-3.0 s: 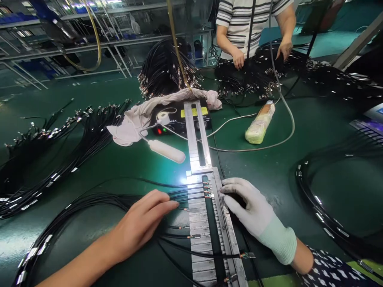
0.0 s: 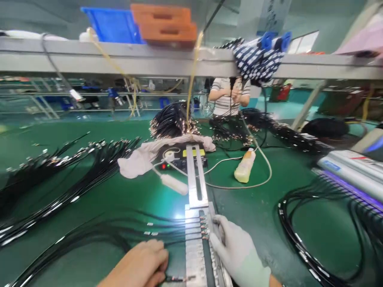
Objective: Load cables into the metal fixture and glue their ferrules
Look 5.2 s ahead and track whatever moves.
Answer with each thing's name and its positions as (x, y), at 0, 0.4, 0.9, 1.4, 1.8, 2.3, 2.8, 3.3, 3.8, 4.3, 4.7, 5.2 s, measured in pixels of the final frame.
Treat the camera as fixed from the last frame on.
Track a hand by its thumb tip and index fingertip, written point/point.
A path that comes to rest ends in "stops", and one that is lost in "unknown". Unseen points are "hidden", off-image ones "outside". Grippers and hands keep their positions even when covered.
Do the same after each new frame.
black cable with metal ferrule: (170, 278) (170, 264) (198, 237) (199, 230) (191, 232) hidden hidden hidden hidden hidden hidden hidden
black cable with metal ferrule: (177, 266) (177, 266) (177, 266) (177, 266) (177, 266) (193, 245) (198, 239) (194, 244) (163, 244) (163, 244) (163, 244) hidden
black cable with metal ferrule: hidden hidden hidden hidden hidden hidden hidden hidden outside outside outside (148, 252)
left hand: (160, 271)/(161, 281) (163, 263)/(164, 270) (193, 237)/(198, 243) (196, 240)/(202, 240) (187, 246)/(201, 237) (181, 254)/(191, 251) (192, 246)/(201, 243) (183, 259)/(196, 245) outside outside outside/(177, 286) (173, 264)/(187, 254)
right hand: (214, 236)/(213, 225) (216, 226)/(214, 218) (219, 223)/(216, 219) (219, 224)/(216, 218) (220, 224)/(215, 220) (223, 227)/(218, 223) stops

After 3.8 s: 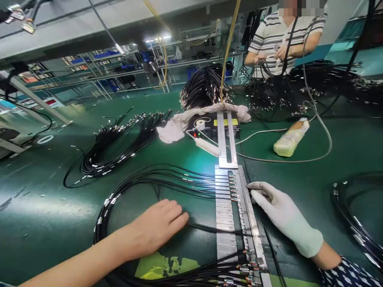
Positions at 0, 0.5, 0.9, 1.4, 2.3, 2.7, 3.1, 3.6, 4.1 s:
black cable with metal ferrule: (191, 225) (170, 224) (169, 216) (185, 194) (188, 191) stops
black cable with metal ferrule: hidden (160, 214) (160, 214) (160, 214) (160, 214) (168, 220) (168, 195) (172, 190) (175, 196)
left hand: (178, 224)/(184, 224) (159, 219)/(170, 219) (199, 227)/(208, 220) (205, 206)/(217, 202) (206, 209)/(220, 200) (206, 235)/(219, 232) (198, 205)/(219, 203) (200, 205)/(219, 201) (203, 211)/(222, 204)
right hand: (252, 190)/(247, 188) (252, 191)/(247, 188) (252, 191)/(247, 188) (253, 191)/(247, 189) (252, 189)/(246, 189) (255, 198)/(250, 197) stops

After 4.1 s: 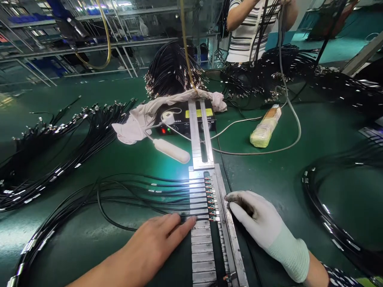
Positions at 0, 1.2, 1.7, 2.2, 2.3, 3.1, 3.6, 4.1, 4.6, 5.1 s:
black cable with metal ferrule: (129, 229) (136, 215) stops
black cable with metal ferrule: hidden hidden hidden hidden hidden (113, 276) outside (94, 252) (107, 224) (111, 224)
left hand: (173, 236)/(197, 220) (207, 213)/(196, 177) unknown

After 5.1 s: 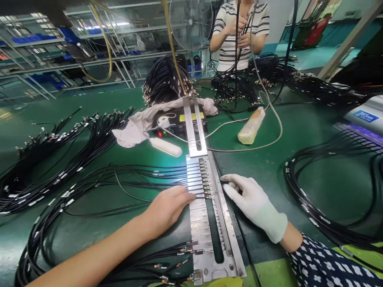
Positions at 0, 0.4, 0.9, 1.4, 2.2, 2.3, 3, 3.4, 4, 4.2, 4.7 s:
black cable with metal ferrule: (114, 213) (109, 224) stops
black cable with metal ferrule: hidden hidden (142, 242) (124, 233) (125, 234) (126, 234) (122, 232) stops
black cable with metal ferrule: hidden hidden hidden hidden hidden hidden (147, 272) (141, 263) (174, 218) (189, 212) (199, 201)
left hand: (187, 201)/(196, 200) (182, 212)/(194, 201) (156, 239)/(158, 242) (186, 207)/(195, 203) (186, 212)/(200, 205) (192, 210)/(205, 203) (145, 281)/(154, 268) (149, 260)/(142, 263) (176, 218)/(185, 216) (183, 212)/(198, 210) (188, 212)/(199, 207)

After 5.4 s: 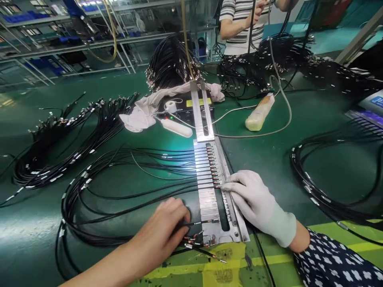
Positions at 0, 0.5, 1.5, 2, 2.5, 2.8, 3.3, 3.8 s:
black cable with metal ferrule: (189, 224) (190, 219) (193, 196) (201, 193) (200, 193) (204, 195) (204, 194) (184, 199)
black cable with metal ferrule: hidden hidden (194, 220) (194, 220) (194, 220) (194, 220) (194, 220) (180, 219)
left hand: (184, 225)/(188, 226) (184, 219)/(183, 225) (186, 202)/(195, 195) (184, 199)/(202, 193) (183, 200)/(201, 193) (197, 202)/(208, 193) (198, 207)/(207, 196) (179, 214)/(182, 218)
right hand: (235, 191)/(224, 189) (217, 220)/(219, 221) (236, 178)/(233, 181) (234, 175)/(232, 180) (233, 174)/(231, 179) (226, 179)/(223, 168) (224, 179)/(220, 169) (233, 178)/(229, 169)

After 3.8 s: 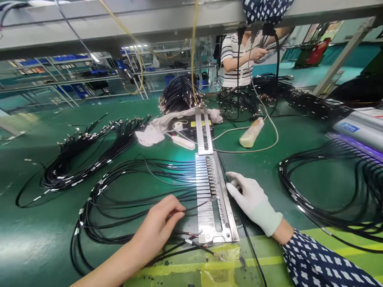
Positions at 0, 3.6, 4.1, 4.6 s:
black cable with metal ferrule: (184, 210) hidden hidden (187, 200)
left hand: (182, 212)/(185, 216) (182, 112)/(181, 107) (189, 122)/(187, 112) (172, 215)/(177, 207)

